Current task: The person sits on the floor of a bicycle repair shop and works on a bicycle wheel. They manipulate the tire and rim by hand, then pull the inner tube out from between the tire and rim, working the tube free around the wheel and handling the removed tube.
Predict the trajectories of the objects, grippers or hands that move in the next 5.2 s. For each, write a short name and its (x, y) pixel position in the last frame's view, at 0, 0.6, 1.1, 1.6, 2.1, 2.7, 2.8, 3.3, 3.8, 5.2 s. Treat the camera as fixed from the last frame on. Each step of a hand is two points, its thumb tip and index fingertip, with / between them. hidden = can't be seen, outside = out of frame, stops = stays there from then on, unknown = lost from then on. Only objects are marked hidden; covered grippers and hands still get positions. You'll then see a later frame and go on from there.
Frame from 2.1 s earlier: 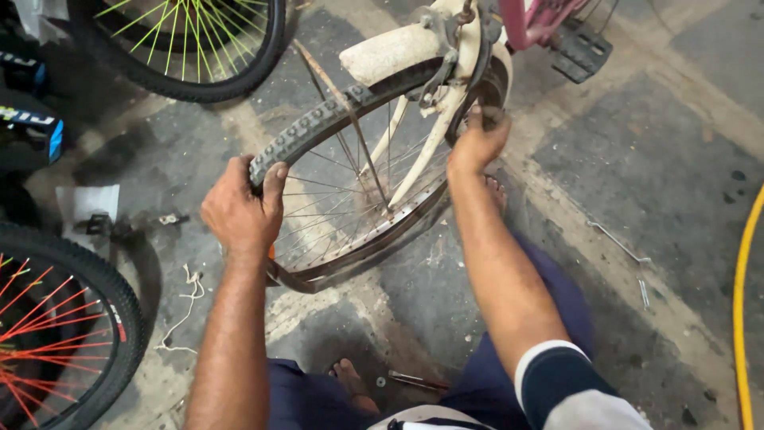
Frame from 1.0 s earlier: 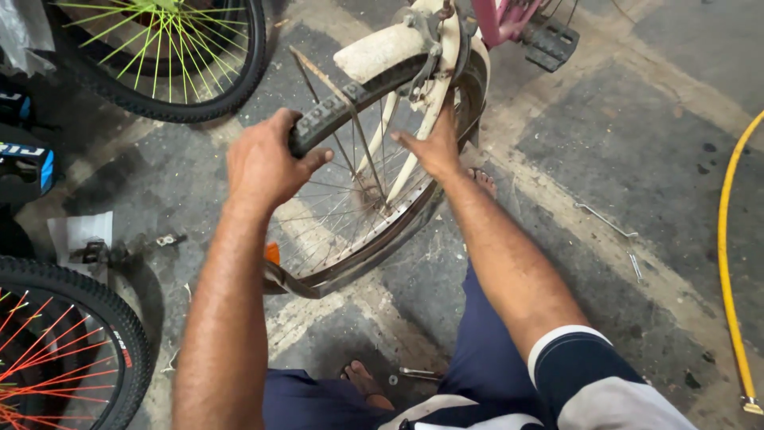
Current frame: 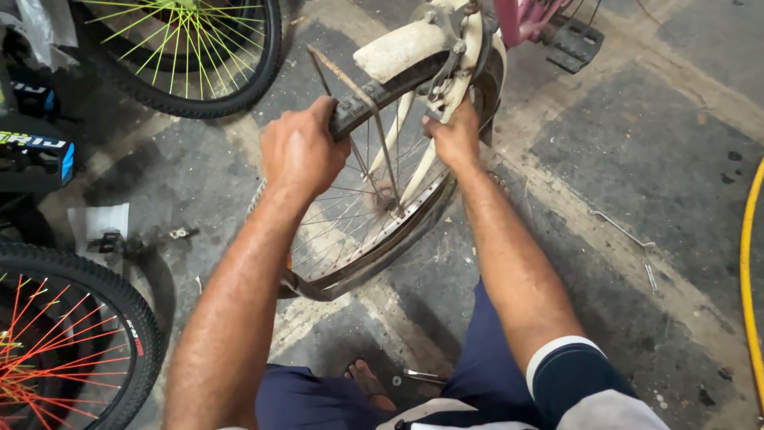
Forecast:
bicycle front wheel with worn grey tire: (382, 182) (386, 184) (390, 175) (371, 172) (349, 215) (340, 207) (340, 207) (340, 206) (357, 219) hidden
grey rubber inner tube: (372, 270) (372, 270) (372, 270) (372, 270) (372, 270) (349, 266) (350, 266) (359, 289) (436, 318) (439, 320)
left hand: (340, 137)/(334, 111) (367, 147)/(336, 127) (319, 165)/(303, 142) (294, 276)/(272, 274) (269, 253)/(235, 244) (280, 257)/(253, 249) (280, 257)/(252, 249) (281, 253)/(251, 250) (279, 248)/(269, 254) unknown
right hand: (424, 117)/(446, 82) (435, 118)/(439, 108) (452, 106)/(430, 125) (457, 106)/(452, 102) unknown

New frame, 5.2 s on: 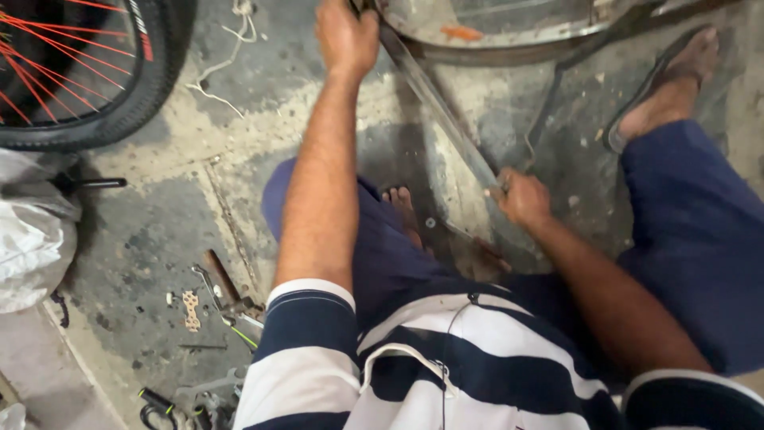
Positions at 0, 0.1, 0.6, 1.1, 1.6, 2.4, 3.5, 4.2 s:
bicycle front wheel with worn grey tire: hidden (537, 4) outside outside outside outside stops
grey rubber inner tube: (499, 185) (495, 188) outside (520, 85) (563, 113) (528, 88) (510, 73) (509, 60)
right hand: (484, 193)/(499, 183) (486, 188)/(498, 175) outside (508, 97)/(524, 104) (553, 133)/(563, 134) (618, 128)/(615, 127) (574, 133)/(605, 93) (596, 113)/(633, 77)

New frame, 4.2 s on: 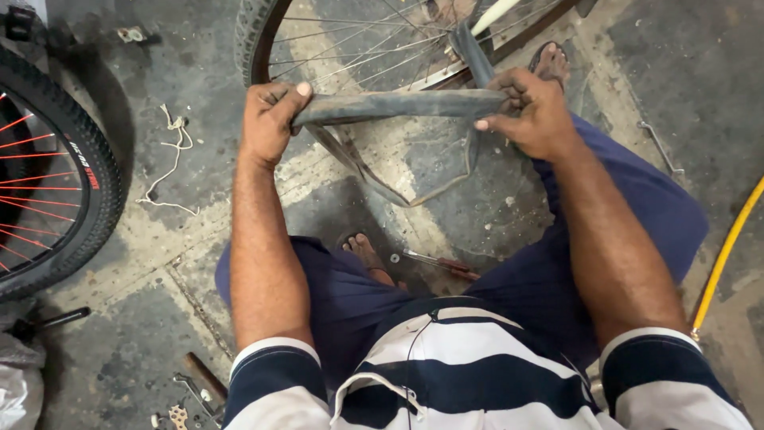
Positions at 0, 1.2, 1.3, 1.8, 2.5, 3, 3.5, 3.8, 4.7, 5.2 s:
bicycle front wheel with worn grey tire: (400, 38) (410, 24) (412, 26) (413, 49) (414, 36) (409, 8) (419, 16) (420, 14) (421, 16) (420, 23)
grey rubber inner tube: (400, 105) (405, 73) (405, 73) (412, 71) (420, 76) (415, 73) (415, 71) (414, 69) (414, 72) (392, 74)
left hand: (309, 88)/(304, 114) (302, 101)/(259, 73) (301, 102)/(263, 76) (300, 97)/(284, 86) (302, 98)/(268, 78) (304, 100)/(265, 76) (302, 104)/(273, 82) (303, 105)/(271, 80) (302, 105)/(264, 76) (293, 107)/(260, 87)
right hand: (481, 125)/(496, 92) (322, 106)/(306, 87) (317, 104)/(308, 84) (310, 96)/(309, 85) (308, 97)/(309, 88) (305, 92)/(300, 82) (305, 95)/(301, 84) (307, 94)/(303, 83) (296, 99)/(290, 83) (285, 97)/(287, 90)

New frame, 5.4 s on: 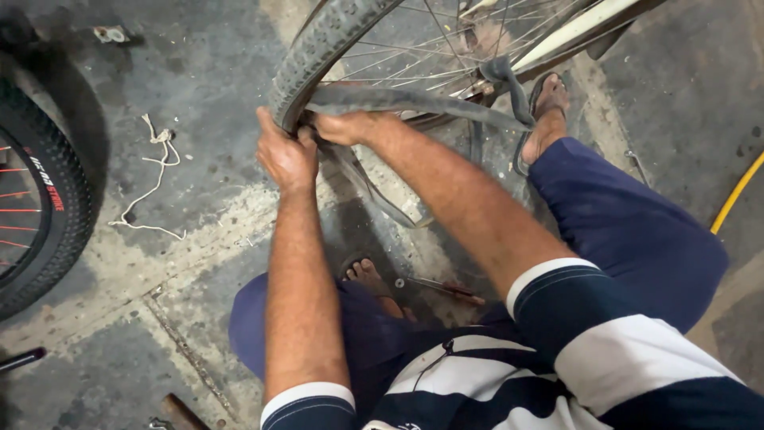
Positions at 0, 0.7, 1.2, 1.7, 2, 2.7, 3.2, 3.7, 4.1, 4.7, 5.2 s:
bicycle front wheel with worn grey tire: (448, 54) (422, 61) (396, 72) (397, 81) (394, 74) (372, 75) (375, 74) (386, 60) (411, 62) (402, 54) (417, 61)
left hand: (301, 127)/(275, 110) (310, 125)/(271, 101) (321, 120)/(279, 96) (318, 121)/(284, 97) (317, 122)/(281, 98) (321, 119)/(289, 96) (320, 122)/(279, 89) (322, 111)/(275, 98) (313, 106)/(272, 91) (305, 124)/(268, 99) (310, 115)/(272, 100)
right hand: (300, 117)/(299, 109) (320, 119)/(310, 103) (324, 100)/(323, 96) (320, 104)/(320, 98) (320, 106)/(319, 102) (318, 100)/(318, 87) (337, 98)/(335, 88) (324, 140)/(336, 132) (342, 168)/(344, 154) (318, 139)/(305, 118) (336, 141)/(328, 131)

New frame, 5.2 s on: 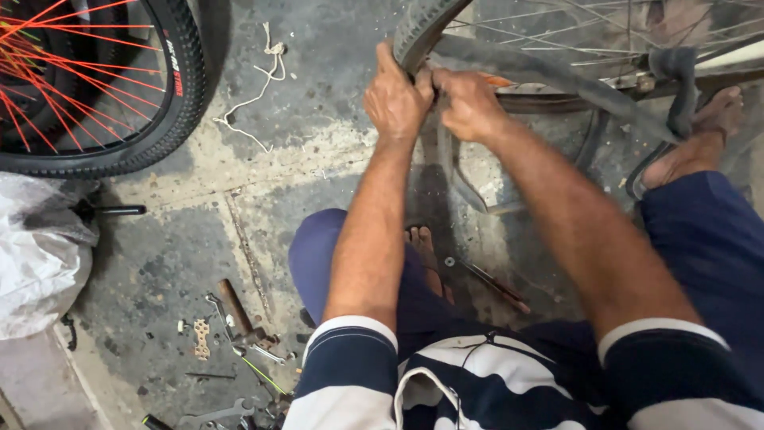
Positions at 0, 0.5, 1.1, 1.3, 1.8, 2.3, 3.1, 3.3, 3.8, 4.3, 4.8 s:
bicycle front wheel with worn grey tire: (591, 42) (599, 34) (611, 62) (615, 102) (618, 288) stops
grey rubber inner tube: (555, 79) (542, 91) (497, 123) (499, 158) (555, 247) (545, 240) (540, 244) (548, 250) (552, 250) (553, 250) (547, 239)
left hand: (422, 64)/(389, 38) (410, 77)/(380, 30) (414, 75)/(372, 41) (431, 80)/(375, 60) (505, 209)/(505, 198) (526, 238)/(517, 202) (543, 261)/(535, 206) (547, 278)/(547, 211) (550, 281)/(557, 218) (543, 271)/(563, 220) (521, 227)/(528, 222)
right hand: (438, 100)/(434, 87) (425, 113)/(418, 73) (478, 144)/(469, 116) (491, 177)/(503, 161) (569, 276)/(583, 276) (559, 269)/(566, 256) (555, 261)/(555, 254) (567, 264)/(565, 257) (566, 256)/(562, 252) (577, 257)/(568, 252) (581, 260)/(575, 253)

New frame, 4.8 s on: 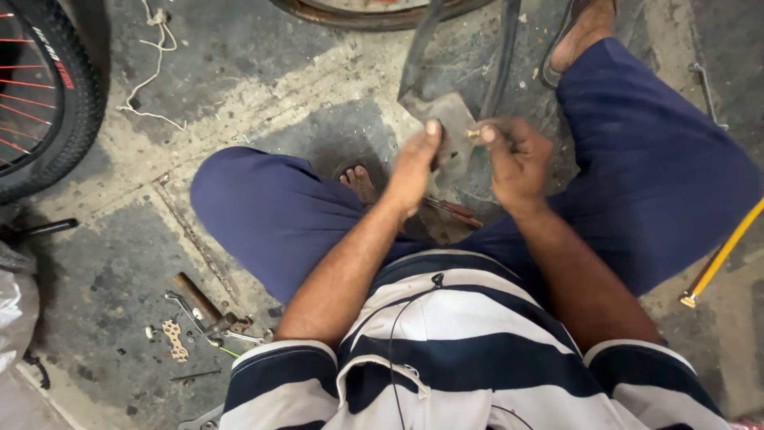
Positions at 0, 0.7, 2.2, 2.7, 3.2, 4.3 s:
grey rubber inner tube: (458, 129) (449, 138) (290, 157) (341, 151) (348, 131) (424, 107)
left hand: (434, 126)/(446, 126) (460, 145)/(454, 129) outside unknown
right hand: (486, 133)/(481, 130) (476, 140)/(474, 135) (562, 165)/(573, 149) (586, 173)/(604, 177) (532, 128)/(522, 109) (450, 118)/(459, 108)

